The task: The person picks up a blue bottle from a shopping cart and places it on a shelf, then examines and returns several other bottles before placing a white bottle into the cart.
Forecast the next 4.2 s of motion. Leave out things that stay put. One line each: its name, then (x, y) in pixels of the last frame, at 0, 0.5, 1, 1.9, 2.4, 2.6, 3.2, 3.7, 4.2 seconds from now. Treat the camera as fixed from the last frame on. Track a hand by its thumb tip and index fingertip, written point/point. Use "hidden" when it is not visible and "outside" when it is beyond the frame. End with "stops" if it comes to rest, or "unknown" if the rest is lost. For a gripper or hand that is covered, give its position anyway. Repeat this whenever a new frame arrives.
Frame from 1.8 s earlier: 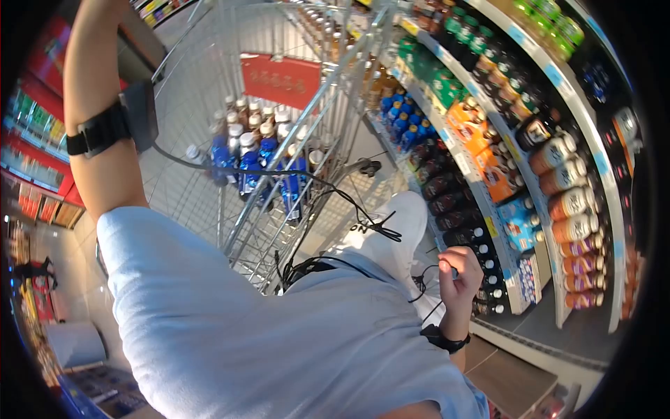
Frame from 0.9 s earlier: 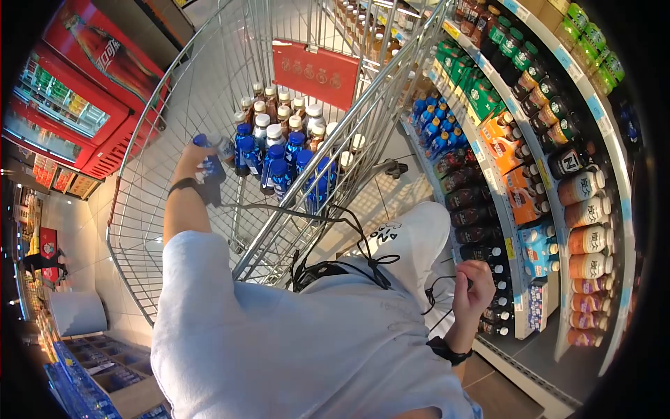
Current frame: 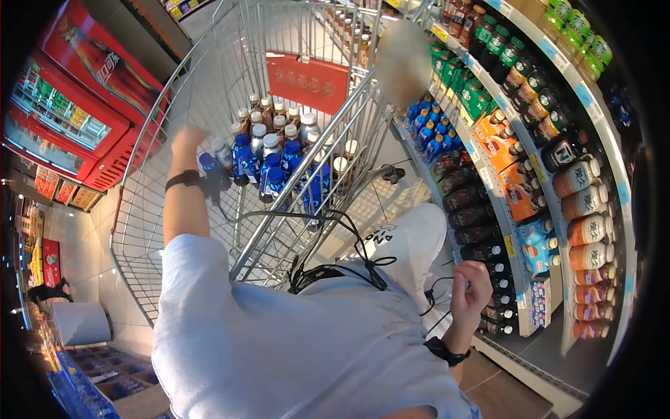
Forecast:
left hand: (209, 133)/(198, 138) (526, 7)/outside unknown
right hand: (456, 273)/(458, 270) (471, 293)/(475, 292) (512, 305)/(514, 304) (504, 301)/(509, 298) (507, 308)/(511, 307) (506, 308)/(509, 308) (502, 309)/(508, 307) (502, 314)/(509, 311) (509, 311)/(512, 312)

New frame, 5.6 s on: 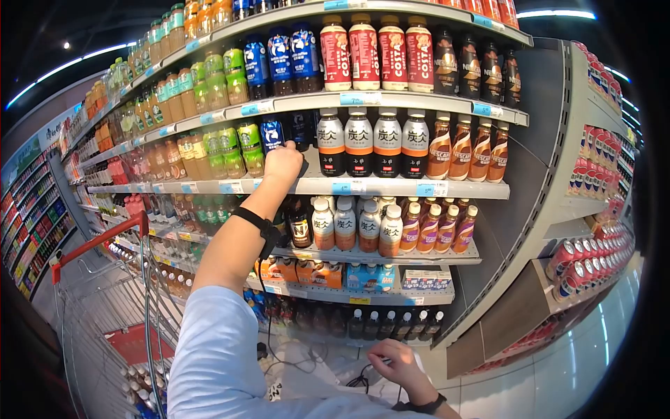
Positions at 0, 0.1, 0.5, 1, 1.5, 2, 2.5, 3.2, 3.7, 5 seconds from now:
blue coffee bottle: hidden hidden hidden hidden hidden (304, 130) (301, 130) (300, 140) (290, 142) (383, 325)
left hand: (292, 160)/(289, 159) (290, 160)/(288, 159) (306, 124)/(295, 118) (310, 109)/(297, 108) (302, 111)/(286, 113) (310, 130)/(292, 130) (311, 130)/(286, 126) (315, 132)/(289, 130) (307, 134)/(275, 130) (327, 176)/(326, 147)
right hand: (370, 356)/(372, 354) (372, 356)/(373, 355) (372, 352)/(374, 352) (376, 340)/(377, 338) (367, 339)/(368, 337) (370, 355)/(373, 351) (369, 361)/(372, 357) (362, 368)/(364, 365) (357, 375)/(359, 372) (375, 337)/(392, 304)

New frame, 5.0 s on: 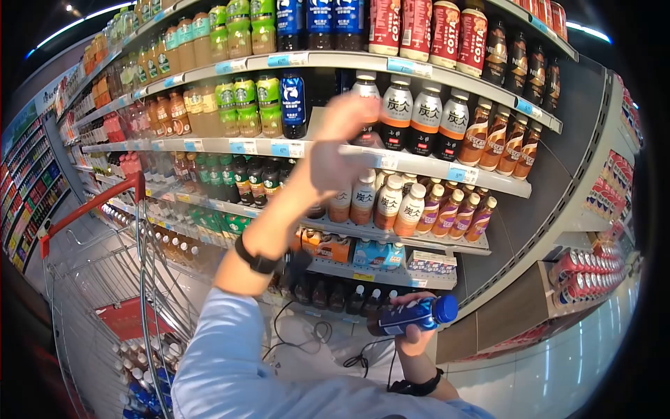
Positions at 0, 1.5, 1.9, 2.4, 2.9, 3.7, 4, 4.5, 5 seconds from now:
blue coffee bottle: (411, 315) (399, 313) (403, 329) (406, 343) (405, 348) (409, 352) (400, 351) (397, 353) (402, 357)
blue coffee bottle: hidden hidden hidden (335, 88) (336, 91) (332, 99) (325, 100) (332, 100) (326, 136)
left hand: (383, 148)/(384, 114) (355, 80)/(344, 75) (356, 71)/(337, 66) (354, 86)/(329, 77) (357, 80)/(325, 75) (350, 90)/(325, 85) (345, 91)/(318, 84) (351, 94)/(322, 82) (353, 126)/(323, 107)
right hand: (406, 329)/(418, 292) (388, 320)/(403, 296) (392, 341)/(404, 310) (394, 358)/(407, 323) (393, 361)/(408, 329) (396, 366)/(410, 332) (389, 365)/(400, 330) (386, 366)/(397, 333) (389, 371)/(398, 339)

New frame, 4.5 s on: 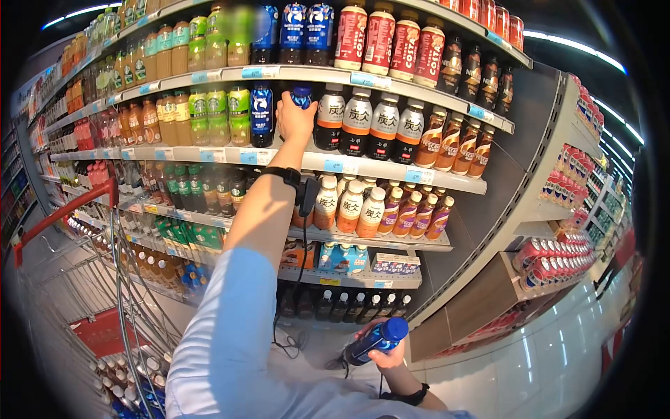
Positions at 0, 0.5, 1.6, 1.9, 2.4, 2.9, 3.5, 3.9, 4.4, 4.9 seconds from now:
blue coffee bottle: (299, 110) (293, 139) (296, 118) (299, 117) (296, 114) (283, 116) (283, 104) stops
left hand: (316, 105)/(289, 94) (320, 133)/(293, 116) (320, 104)/(285, 95) (302, 112)/(286, 84) (309, 123)/(310, 92) (295, 122)/(298, 91) (342, 121)/(341, 89) (334, 117)/(337, 94) (335, 116)/(334, 92) (336, 119)/(341, 95)

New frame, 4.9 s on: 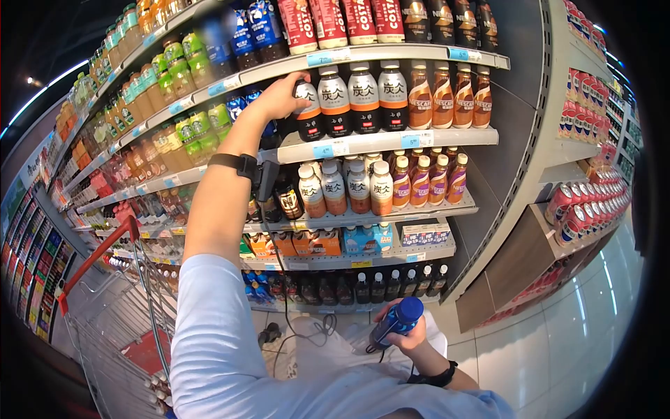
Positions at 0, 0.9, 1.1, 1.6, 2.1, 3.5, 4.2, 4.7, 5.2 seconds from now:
blue coffee bottle: (396, 323) (398, 314) (400, 314) (403, 307) (318, 258) (255, 212) (262, 126) (265, 122) (264, 120)
left hand: (309, 105)/(308, 81) (315, 114)/(313, 79) (308, 115)/(309, 81) (303, 120)/(301, 76) (283, 313)/(276, 265) (259, 288)/(248, 249) (268, 333)/(274, 286) stops
right hand: (385, 338)/(389, 306) (386, 332)/(391, 294) (389, 332)/(392, 294) (390, 325)/(394, 287) (310, 256)/(302, 232) (240, 176)/(258, 154) (253, 113)/(264, 90) (253, 107)/(265, 86) (250, 105)/(263, 86)

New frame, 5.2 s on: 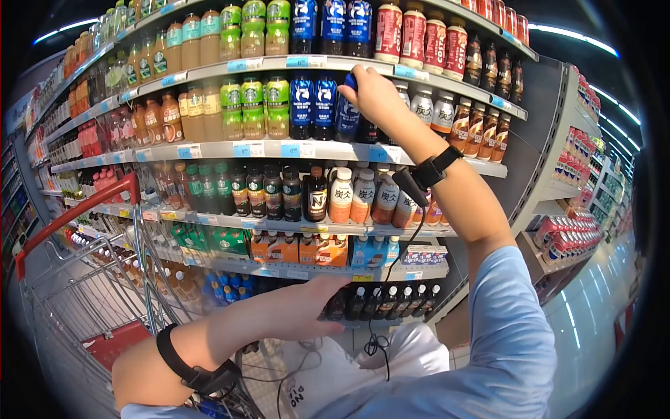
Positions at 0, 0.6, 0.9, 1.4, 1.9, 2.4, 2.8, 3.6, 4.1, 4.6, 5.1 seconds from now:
blue coffee bottle: (349, 108) (347, 108) (346, 109) (346, 107) (347, 106) (348, 108) (353, 108) (455, 216) (507, 271) (502, 269) (500, 269)
right hand: (341, 89)/(357, 76) (340, 104)/(358, 78) (338, 107)/(355, 74) (336, 107)/(355, 72) (338, 104)/(364, 83) (338, 104)/(362, 86) (343, 103)/(367, 83) (435, 225)/(469, 198) (499, 283)/(520, 255) (503, 275)/(516, 252) (503, 275)/(515, 251)

